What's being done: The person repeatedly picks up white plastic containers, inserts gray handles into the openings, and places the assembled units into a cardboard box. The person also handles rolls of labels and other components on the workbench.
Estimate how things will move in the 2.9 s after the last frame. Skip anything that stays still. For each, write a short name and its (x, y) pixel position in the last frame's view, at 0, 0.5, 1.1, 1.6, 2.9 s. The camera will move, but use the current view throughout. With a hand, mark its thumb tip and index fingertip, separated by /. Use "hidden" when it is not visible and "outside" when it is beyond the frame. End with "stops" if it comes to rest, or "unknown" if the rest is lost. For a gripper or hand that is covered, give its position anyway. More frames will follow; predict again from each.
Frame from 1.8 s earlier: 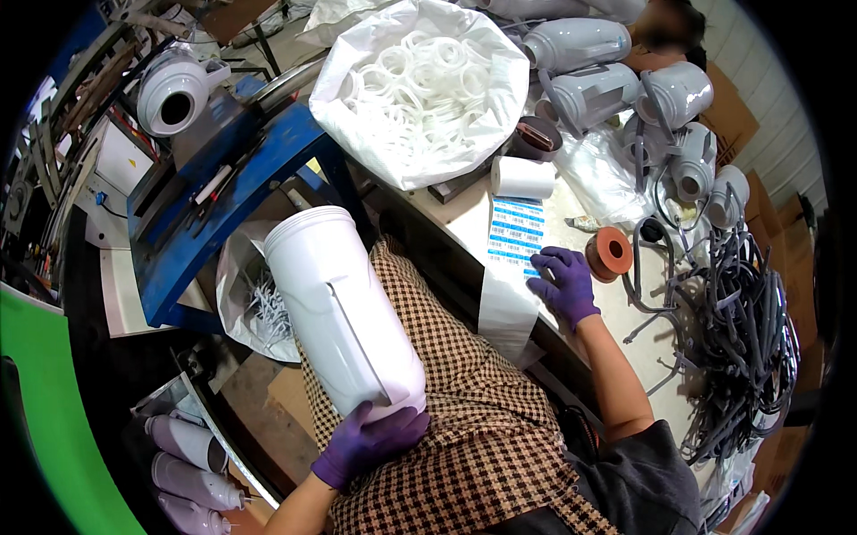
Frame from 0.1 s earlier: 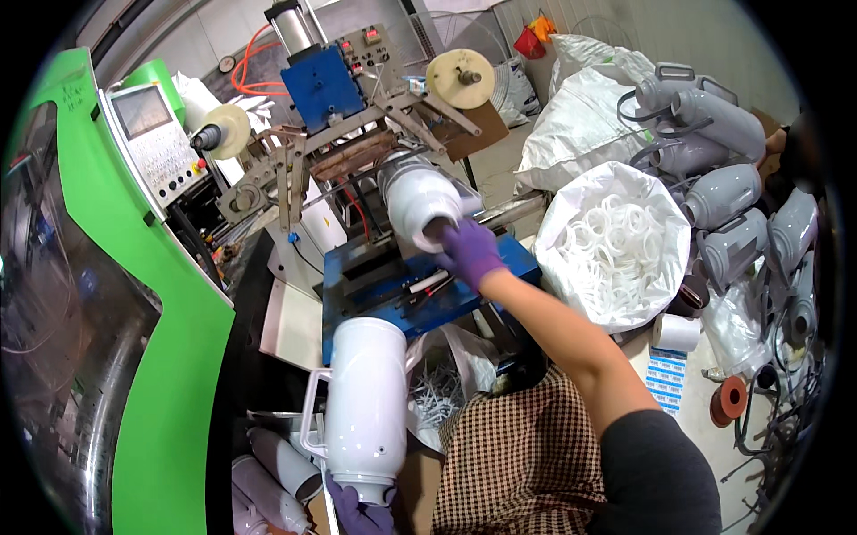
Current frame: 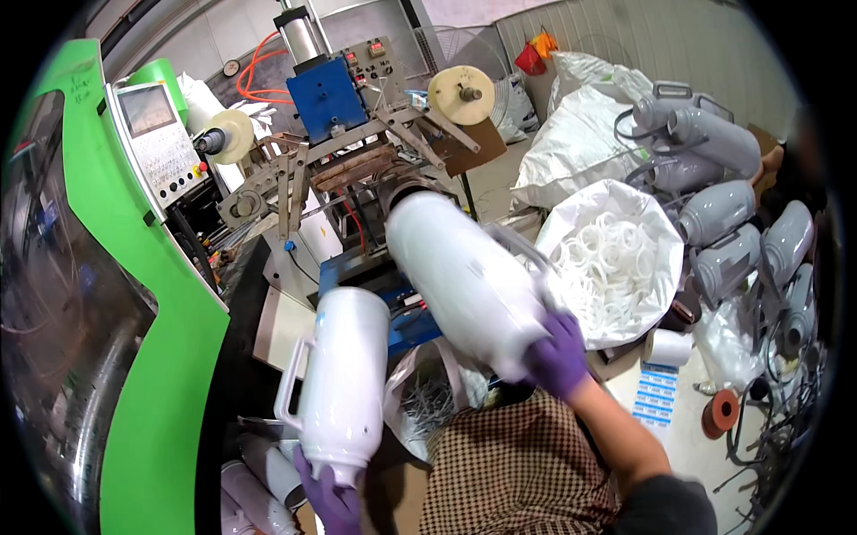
white plastic jug: (344, 381) (419, 196) (377, 208) stops
white plastic jug: (469, 284) (566, 443) (636, 421) (529, 452) (460, 466)
gray curved handle: (742, 430) (742, 430) (742, 430) (754, 426) (577, 484)
left hand: (343, 463)/(310, 438) (446, 238)/(451, 203) (573, 391)/(574, 372) (507, 357)/(513, 357) (491, 476)/(479, 461)
right hand: (527, 352)/(536, 334) (610, 446)/(620, 423) (636, 423)/(650, 378) (764, 406)/(767, 395) (513, 381)/(472, 352)

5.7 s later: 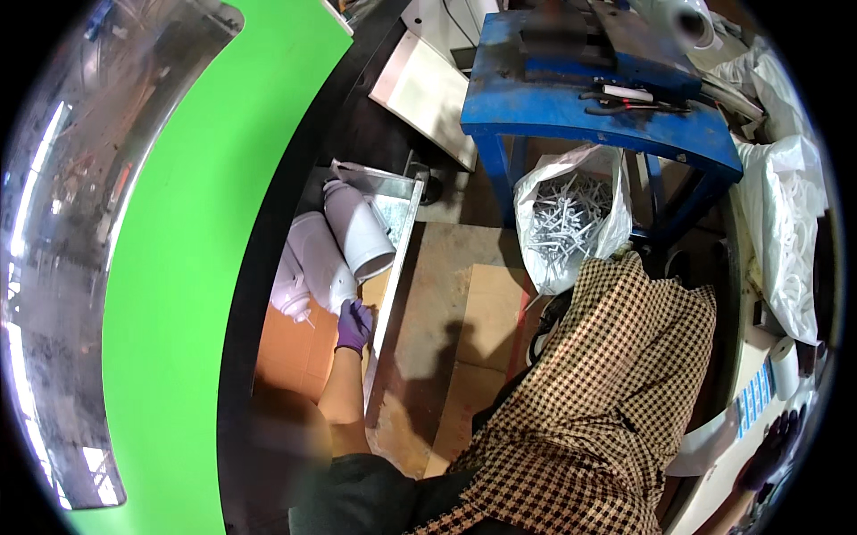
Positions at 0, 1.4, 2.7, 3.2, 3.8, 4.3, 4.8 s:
white plastic jug: (323, 263) (566, 347) (623, 232) (533, 281) (589, 314) (601, 307) (618, 311)
white plastic ring: hidden hidden hidden hidden (588, 345) (603, 359) hidden
left hand: (349, 297)/(355, 302) (562, 385)/(572, 296) (611, 270)/(595, 205) (538, 329)/(486, 253) (596, 356)/(609, 314) (606, 363)/(627, 331) (614, 371)/(634, 336)

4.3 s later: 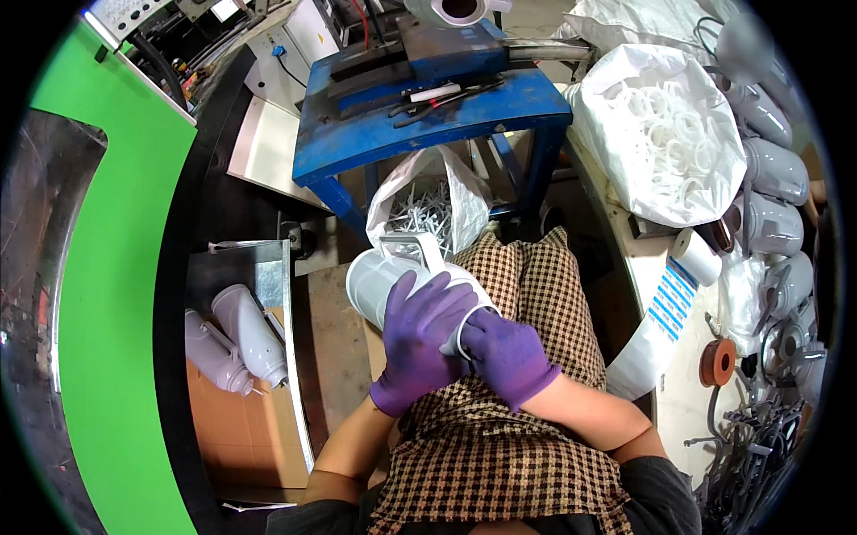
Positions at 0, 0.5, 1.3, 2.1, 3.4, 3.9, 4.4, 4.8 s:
white plastic jug: (455, 9) (455, 9) (455, 9) (455, 9) (619, 339) (673, 343) (509, 301) (544, 315)
white plastic jug: (408, 294) (423, 292) (514, 279) (522, 281) outside outside stops
gray curved handle: hidden hidden (716, 407) (716, 407) (716, 407) (716, 407) (731, 389) (710, 148)
left hand: (470, 337)/(473, 302) (483, 340)/(482, 304) (486, 407)/(507, 412) (486, 406)/(503, 395) (462, 23)/(480, 4) (605, 302)/(640, 261) (502, 157)/(497, 167) (492, 160)/(526, 176)
right hand: (468, 351)/(464, 337) (473, 355)/(469, 345) (647, 318)/(655, 312) (544, 200)/(574, 171) (648, 345)/(666, 312) (659, 276)/(665, 204) (711, 421)/(710, 419) (731, 256)/(731, 217)

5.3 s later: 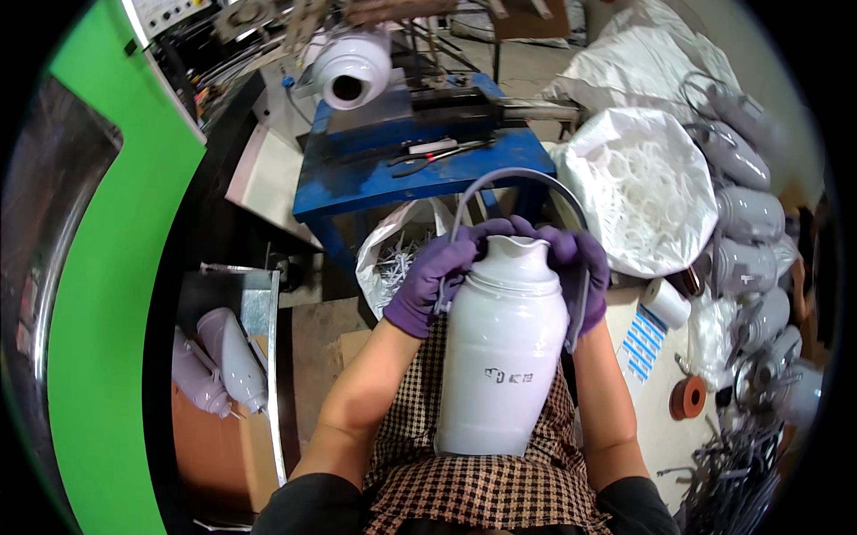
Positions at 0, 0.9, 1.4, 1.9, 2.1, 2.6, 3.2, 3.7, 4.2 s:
white plastic jug: (501, 350) (484, 354) (478, 349) (517, 350) (527, 358) (768, 255) hidden hidden hidden
white plastic jug: hidden hidden hidden hidden hidden hidden (225, 361) (236, 338) (284, 341)
gray curved handle: (520, 174) (552, 228) (466, 161) (401, 354) (526, 172) hidden hidden hidden hidden
left hand: (470, 244)/(507, 232) (466, 290)/(487, 260) (412, 216)/(464, 226) (461, 239)/(508, 242) (462, 212)/(519, 243) (365, 283)/(374, 280) (253, 411)/(256, 413) (246, 369)/(252, 378) (274, 373)/(267, 362)
right hand: (591, 241)/(579, 259) (560, 264)/(498, 211) (539, 222)/(501, 225) (511, 324)/(515, 307) (550, 234)/(544, 219) (773, 366)/(767, 335) (657, 320)/(664, 253) (371, 428)/(317, 376) (426, 407)/(405, 368)

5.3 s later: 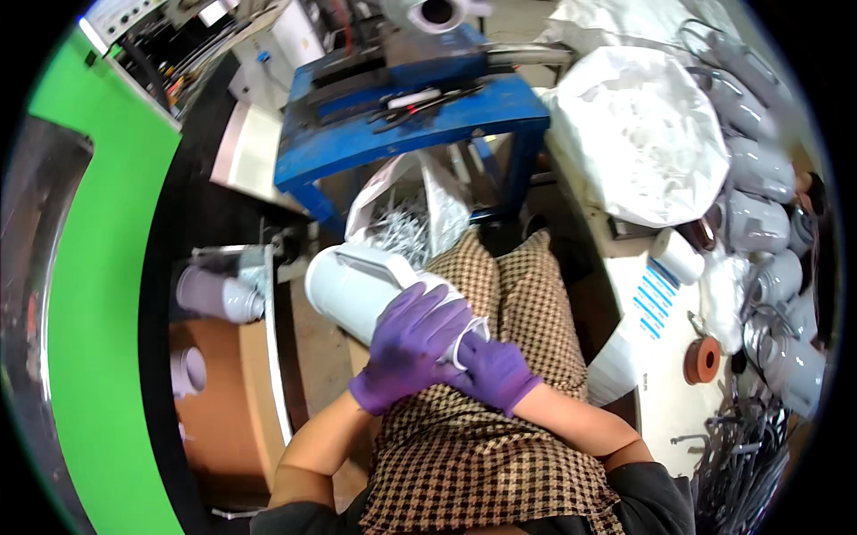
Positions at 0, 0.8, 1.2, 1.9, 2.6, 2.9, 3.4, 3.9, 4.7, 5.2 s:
white plastic jug: (434, 12) (434, 12) (434, 12) (434, 12) (434, 12) (434, 12) (434, 12) (434, 12) (614, 305) (623, 301)
white plastic jug: (382, 297) (382, 226) (384, 311) (381, 298) (456, 257) (492, 281) (493, 283) (459, 289) (362, 73) outside
small blue and white label: hidden hidden hidden hidden (640, 305) (644, 318) (535, 228) (498, 216) outside hidden
left hand: (471, 357)/(464, 311) (406, 258)/(357, 204) (419, 343)/(388, 289) (445, 333)/(434, 281) (456, 387)/(488, 382) (474, 411)/(495, 409) (471, 402)/(502, 402) (390, 399)/(408, 360) (344, 153)/(303, 99) (445, 36)/(465, 15)
right hand: (449, 374)/(449, 339) (666, 152)/(679, 154) (682, 162)/(681, 149) (446, 330)/(436, 321) (617, 328)/(625, 309) (642, 328)/(650, 316) (541, 222)/(541, 227) (515, 202)/(531, 187) (667, 341)/(680, 311) (614, 291)/(622, 270)

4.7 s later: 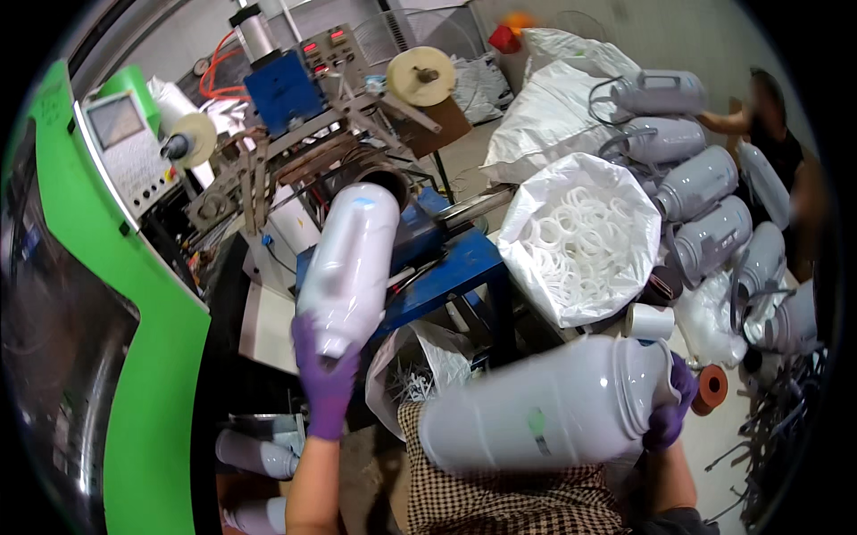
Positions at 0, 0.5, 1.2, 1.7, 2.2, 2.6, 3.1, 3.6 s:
white plastic jug: (549, 405) (546, 402) (473, 420) (487, 439) (459, 444) (449, 454) (464, 441) (474, 444)
white plastic jug: (348, 272) (370, 184) (303, 241) stops
gray curved handle: hidden hidden (742, 424) (640, 229) (437, 279) (529, 344) (445, 273) (431, 303)
left hand: (346, 344)/(309, 309) (403, 224)/(414, 199) (421, 314)/(423, 310) (417, 337)/(462, 340) (388, 360)/(411, 387) (478, 402)/(475, 388) (362, 348)/(424, 334) (417, 359)/(461, 342)
right hand: (627, 407)/(639, 376) (564, 392)/(569, 372) (720, 433)/(745, 433) (644, 334)/(645, 301) (537, 308)/(504, 319) (536, 356)/(460, 325) (517, 304)/(476, 304) (494, 358)/(477, 364)

